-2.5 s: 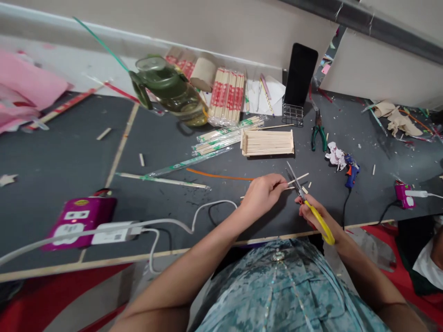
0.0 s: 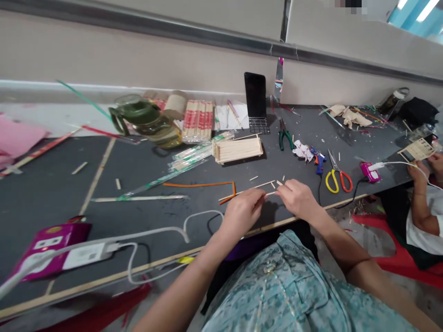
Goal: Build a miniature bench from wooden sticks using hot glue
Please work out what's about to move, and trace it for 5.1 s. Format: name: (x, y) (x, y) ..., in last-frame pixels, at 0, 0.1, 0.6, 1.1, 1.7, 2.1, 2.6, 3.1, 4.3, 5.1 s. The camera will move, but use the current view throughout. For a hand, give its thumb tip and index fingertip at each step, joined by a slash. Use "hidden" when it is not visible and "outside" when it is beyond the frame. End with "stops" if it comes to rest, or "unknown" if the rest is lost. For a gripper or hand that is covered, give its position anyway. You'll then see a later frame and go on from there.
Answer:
bent orange strip: (209, 184) (209, 184) (209, 184) (209, 184) (209, 184) (209, 184) (187, 181) stops
long wooden stick: (271, 194) (270, 194) (265, 187) (256, 188) (259, 208) (255, 191) (250, 184) (244, 149) (225, 155) (254, 176)
long wooden stick: (248, 190) (248, 190) (248, 190) (248, 190) (248, 190) (248, 190) (248, 190) (253, 188) (255, 184) (255, 184)
left hand: (265, 197)/(266, 202) (263, 197)/(265, 201) (257, 196)/(259, 198) (239, 189)/(237, 190) (253, 205)/(249, 207) (239, 200)/(242, 194) (219, 193)/(220, 187) (234, 188)/(236, 188) (215, 181)/(220, 183) (230, 187)/(231, 189)
right hand: (275, 192)/(281, 196) (275, 193)/(280, 197) (276, 185)/(275, 191) (265, 186)/(265, 184) (264, 209)/(260, 203) (266, 188)/(265, 191) (273, 181)/(272, 184) (260, 142)/(259, 146) (263, 175)/(262, 179) (279, 186)/(277, 182)

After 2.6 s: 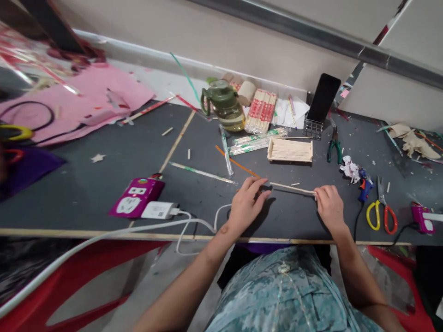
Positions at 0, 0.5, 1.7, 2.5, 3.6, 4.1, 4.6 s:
long wooden stick: (292, 188) (299, 151) (278, 152) (298, 182) (289, 174) stops
left hand: (267, 191)/(268, 183) (279, 188)/(279, 187) (266, 177)/(269, 179) (275, 185)/(275, 187) (269, 184)/(270, 186) stops
right hand: (316, 194)/(313, 196) (318, 152)/(315, 155) (311, 187)/(309, 190) (317, 199)/(316, 193) (322, 182)/(321, 181) (327, 180)/(325, 183) (313, 175)/(311, 178)

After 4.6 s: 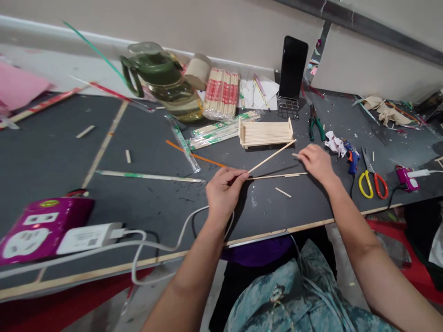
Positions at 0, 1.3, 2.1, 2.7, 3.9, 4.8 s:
long wooden stick: (270, 157) (281, 174) (278, 173) (278, 173) (288, 172) (285, 180)
long wooden stick: (277, 175) (277, 175) (277, 175) (277, 175) (288, 178) (278, 193)
short wooden stick piece: (292, 175) (304, 183) (311, 174) (304, 180) (304, 170) (306, 182)
left hand: (247, 173)/(249, 174) (262, 173)/(265, 175) (264, 188)/(267, 189) (254, 186)/(256, 187) (281, 175)/(284, 178) (283, 185)/(285, 185)
right hand: (298, 157)/(297, 160) (308, 183)/(307, 186) (312, 178)/(311, 181) (311, 186)/(310, 190) (305, 165)/(305, 169) (309, 185)/(309, 186)

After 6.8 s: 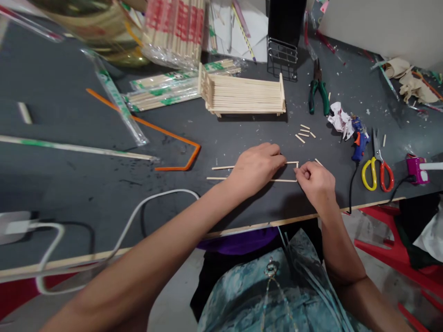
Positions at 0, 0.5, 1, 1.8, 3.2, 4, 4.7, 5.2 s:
long wooden stick: (252, 180) (252, 180) (254, 185) (257, 188) stops
short wooden stick piece: (319, 162) (319, 162) (319, 162) (319, 162) (319, 162) (321, 165) (221, 179) (217, 181)
left hand: (281, 163)/(281, 166) (285, 178)/(282, 180) (288, 181)/(281, 186) (264, 165)/(268, 164) (249, 160)/(257, 158) (194, 187)/(198, 182) (200, 188)/(206, 188) (201, 185)/(213, 180)
right hand: (297, 170)/(301, 178) (297, 168)/(301, 177) (296, 170)/(300, 178) (302, 171)/(301, 176) (312, 168)/(313, 177) (325, 167)/(323, 169) (229, 183)/(226, 186) (225, 185)/(221, 191)

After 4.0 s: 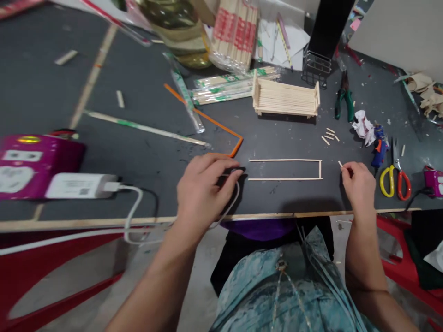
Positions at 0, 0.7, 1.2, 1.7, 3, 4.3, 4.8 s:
short wooden stick piece: (341, 166) (259, 167) (254, 169) stops
left hand: (239, 171)/(241, 168) (242, 172)/(247, 173) (244, 170)/(251, 168) (240, 169)/(249, 170) (245, 173)/(248, 171) (252, 174)/(252, 157) (254, 176)/(255, 156)
right hand: (345, 168)/(342, 171) (264, 172)/(262, 173) (259, 174)/(256, 178) (258, 172)/(256, 177) (288, 163)/(287, 167) (324, 162)/(319, 161) (322, 159)/(315, 162)

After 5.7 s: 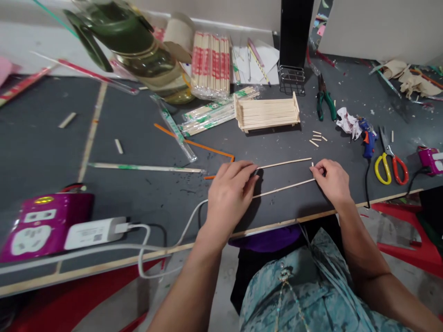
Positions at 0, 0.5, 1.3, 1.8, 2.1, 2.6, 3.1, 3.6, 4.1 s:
left hand: (256, 176)/(261, 169) (237, 175)/(242, 172) (240, 178)/(244, 178) (249, 182)/(241, 196) (248, 182)/(243, 195) (245, 187)/(243, 195) (246, 201)/(246, 202) (248, 197)/(247, 201) (248, 197)/(246, 200)
right hand: (313, 167)/(316, 174) (315, 157)/(311, 159) (316, 158)/(310, 163) (316, 164)/(319, 170) (310, 169)/(316, 177) (317, 168)/(321, 175) (318, 179)/(319, 182) (318, 180)/(319, 184) (321, 178)/(318, 181)

